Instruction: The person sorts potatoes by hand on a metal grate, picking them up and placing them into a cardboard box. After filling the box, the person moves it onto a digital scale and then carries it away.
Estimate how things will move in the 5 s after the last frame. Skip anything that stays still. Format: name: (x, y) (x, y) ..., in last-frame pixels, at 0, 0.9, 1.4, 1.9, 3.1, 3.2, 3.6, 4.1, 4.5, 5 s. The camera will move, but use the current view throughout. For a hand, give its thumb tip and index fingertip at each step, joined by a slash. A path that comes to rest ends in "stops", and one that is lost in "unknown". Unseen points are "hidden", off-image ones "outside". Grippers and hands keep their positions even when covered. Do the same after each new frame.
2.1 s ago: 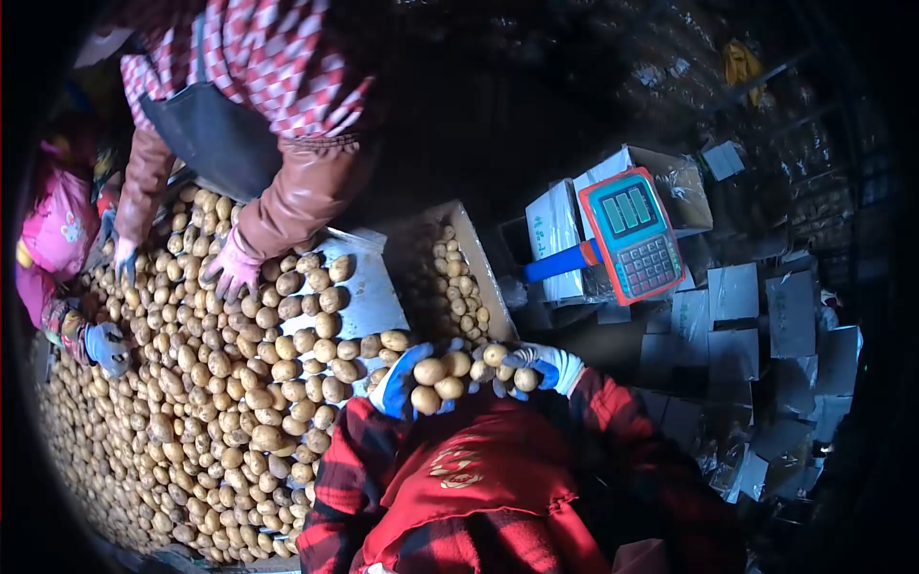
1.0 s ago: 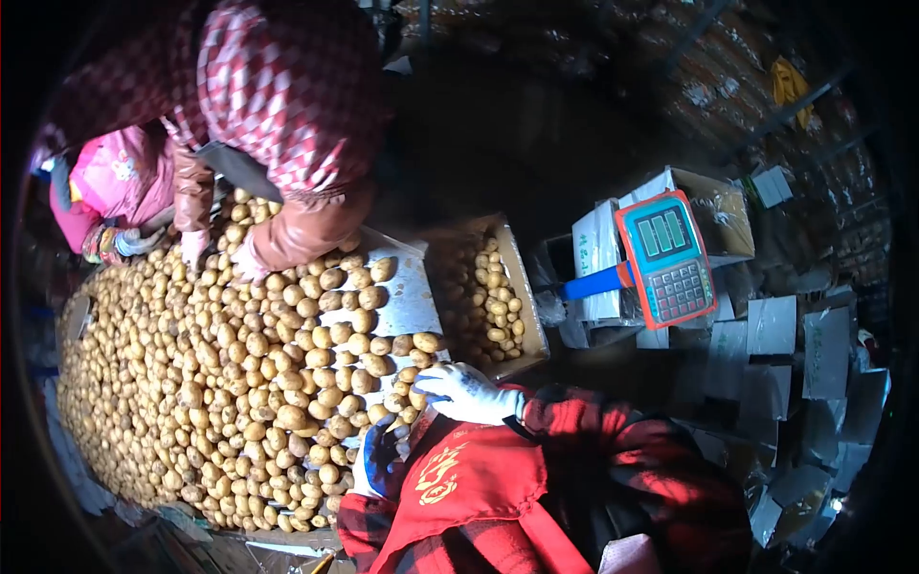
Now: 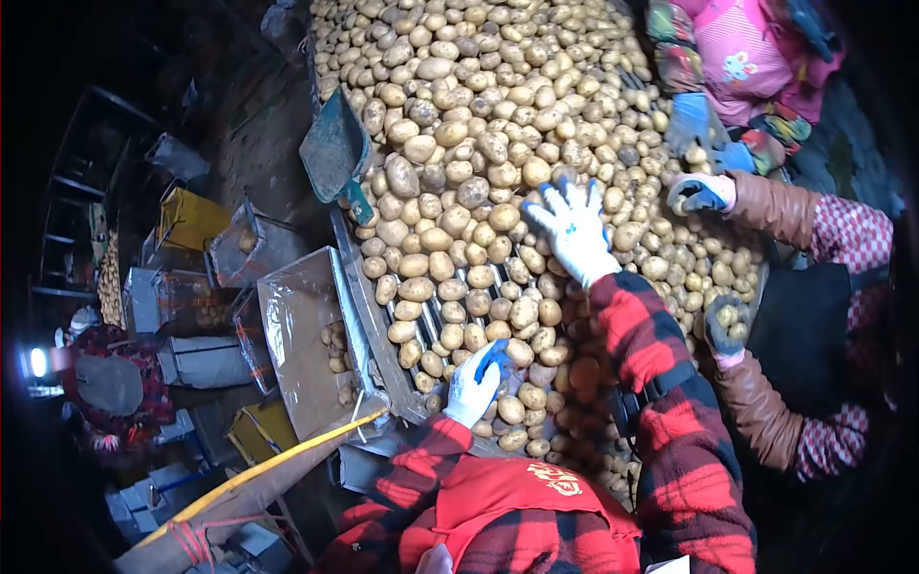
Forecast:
small handful of potatoes: hidden hidden hidden hidden (502, 60) (538, 88) (610, 228) (525, 314) (506, 339) (522, 325)
left hand: (493, 365)/(501, 342) (527, 338)/(530, 310) (488, 165)/(478, 140) (507, 210)/(500, 190) (507, 213)/(502, 191) (507, 212)/(502, 192) (512, 220)/(508, 201) (490, 294)/(523, 288) (472, 316)/(503, 306) (486, 302)/(522, 295)
right hand: (557, 227)/(533, 208) (539, 350)/(541, 320) (508, 171)/(509, 135) (534, 167)/(530, 152) (518, 56)/(502, 58) (567, 78)/(530, 75) (633, 217)/(601, 201) (549, 337)/(560, 286) (531, 265)/(530, 233) (602, 180)/(605, 167)

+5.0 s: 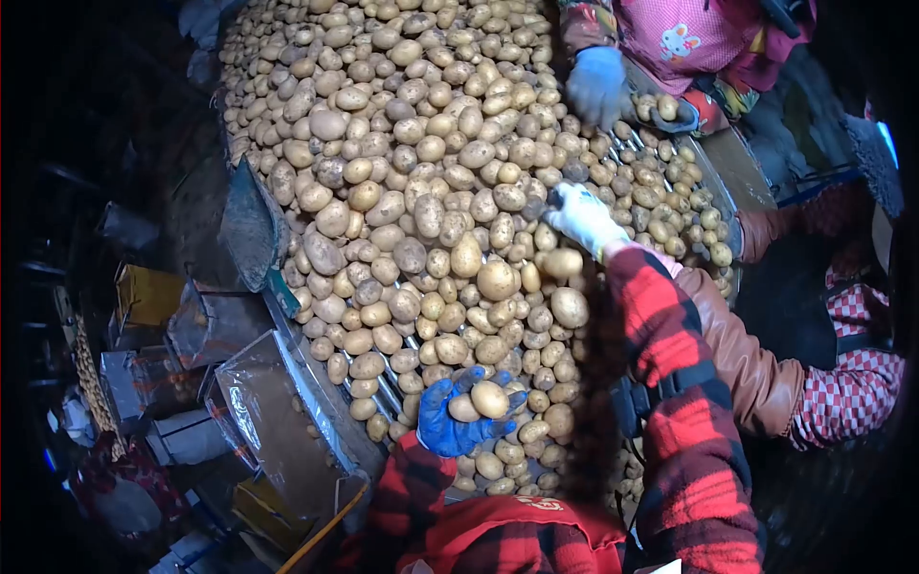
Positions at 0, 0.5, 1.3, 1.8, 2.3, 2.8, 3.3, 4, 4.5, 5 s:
small handful of potatoes: (480, 402) (478, 396) (618, 532) hidden hidden hidden hidden hidden hidden hidden
single potato: hidden hidden hidden hidden hidden hidden (594, 553) (601, 556) (573, 530) hidden
left hand: (437, 383)/(474, 370) (443, 378)/(478, 361) (633, 522)/(631, 530) (645, 531)/(656, 516) (562, 510)/(571, 509) (551, 496)/(558, 493) (561, 527)/(567, 517) (558, 544)/(576, 532) (578, 522)/(583, 513) (569, 493)/(575, 486)
right hand: (549, 209)/(551, 190) (497, 215)/(499, 193) (641, 529)/(628, 517) (660, 516)/(651, 506) (617, 524)/(629, 511) (618, 445)/(623, 432) (599, 550)/(599, 539) (608, 555)/(597, 549) (571, 550)/(588, 534) (587, 564)/(596, 551)

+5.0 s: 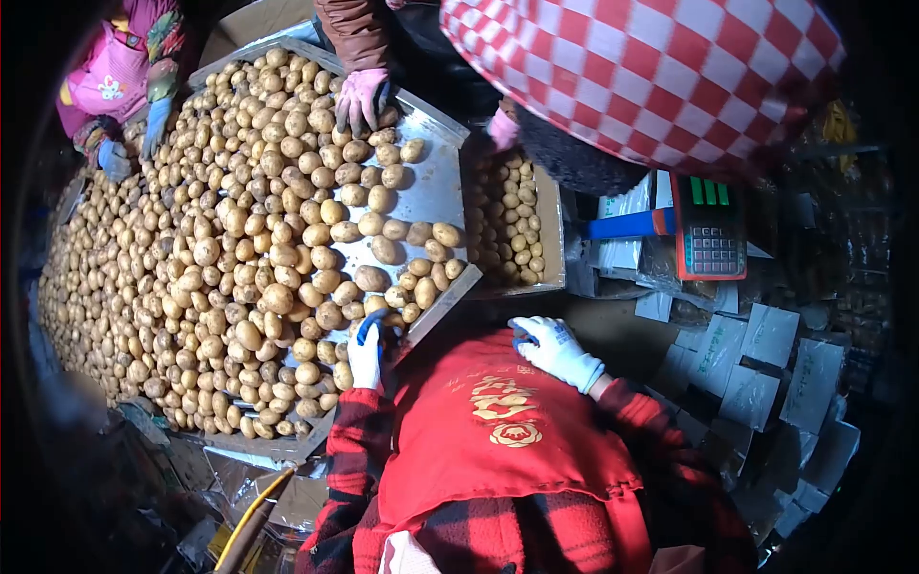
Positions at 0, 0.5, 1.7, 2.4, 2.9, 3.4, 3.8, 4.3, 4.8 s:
left hand: (377, 322)/(383, 310) (370, 325)/(368, 312) (371, 330)/(362, 315) (373, 331)/(361, 318) (372, 328)/(361, 315) (374, 327)/(364, 316) (376, 329)/(366, 315) (323, 336)/(331, 314) (226, 305)/(232, 288)
right hand: (516, 346)/(513, 324) (566, 344)/(562, 329) (502, 276)/(499, 266) (539, 202)/(533, 193) (545, 221)/(535, 204) (534, 320)/(519, 304) (392, 304)/(366, 286) (275, 230)/(260, 218) (252, 232)/(255, 209)

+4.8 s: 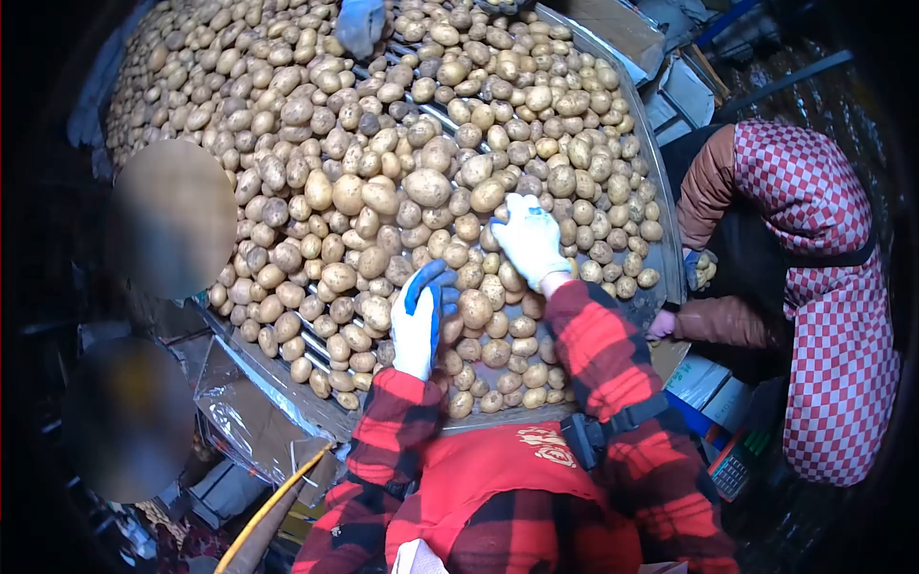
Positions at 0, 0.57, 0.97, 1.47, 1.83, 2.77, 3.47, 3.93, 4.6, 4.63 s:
pair of potatoes: hidden (548, 408) (629, 468) (633, 469) (638, 454) (627, 468) (614, 447) (577, 390) hidden hidden
pair of potatoes: hidden hidden hidden (564, 445) (564, 465) (554, 463) (552, 452) (510, 422) (469, 309) (466, 297)
left hand: (436, 283)/(444, 264) (453, 269)/(469, 245) (486, 297)/(496, 264) (573, 416)/(583, 426) (568, 438)/(580, 450) (564, 433)/(574, 451) (557, 430)/(571, 430) (505, 402)/(524, 390) (462, 310)/(469, 271) (459, 295)/(461, 257)
right hand: (496, 223)/(511, 203) (549, 408)/(527, 382) (623, 474)/(619, 444) (644, 456)/(626, 447) (634, 455)/(627, 437) (633, 458)/(614, 451) (619, 433)/(593, 430) (579, 372)/(565, 366) (622, 427)/(618, 417) (621, 430)/(619, 419)

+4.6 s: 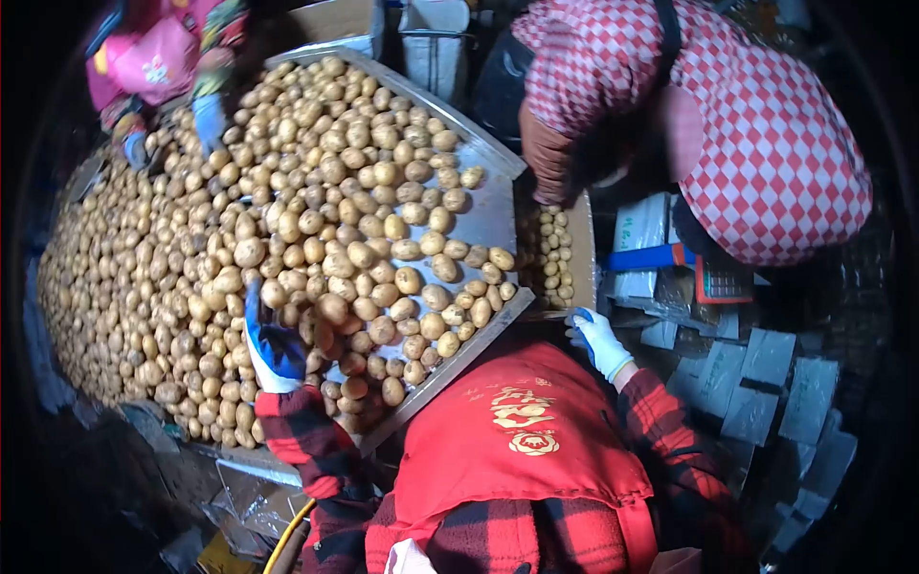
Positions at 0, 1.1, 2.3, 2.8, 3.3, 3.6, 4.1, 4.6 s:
plastic-lined cardboard box of potatoes: (557, 258) (557, 258) (557, 258) (579, 234) (545, 241) (540, 251) (585, 350) (625, 428)
left hand: (267, 304)/(260, 280) (606, 350)/(603, 341) (593, 301)/(589, 296) (549, 184)/(544, 160) (522, 164)/(525, 149) (506, 168)/(500, 154) (543, 275)/(531, 263) (630, 368)/(625, 353)
right hand: (569, 317)/(563, 310) (565, 340)/(569, 343) (576, 348)/(574, 344) (546, 284)/(543, 275) (527, 309)/(518, 322) (548, 319)/(538, 330) (587, 409)/(578, 416) (594, 473)/(583, 480)

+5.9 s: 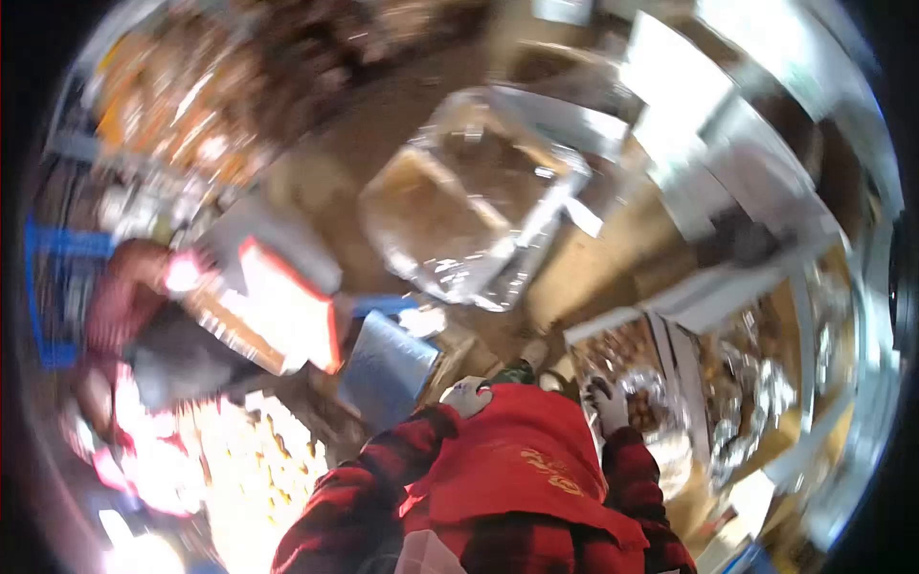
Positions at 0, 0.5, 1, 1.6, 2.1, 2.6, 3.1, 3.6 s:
left hand: (490, 393)/(487, 387) (425, 475)/(422, 467) (329, 527)/(320, 527) (320, 530)/(307, 540) (284, 523)/(269, 529) (281, 525)/(268, 527) (339, 534)/(328, 530) (343, 531)/(324, 539)
right hand: (591, 390)/(591, 381) (558, 401)/(556, 395) (369, 453)/(361, 441) (309, 515)/(291, 512) (275, 515)/(262, 512) (284, 496)/(267, 491) (312, 505)/(293, 502) (325, 521)/(306, 514)

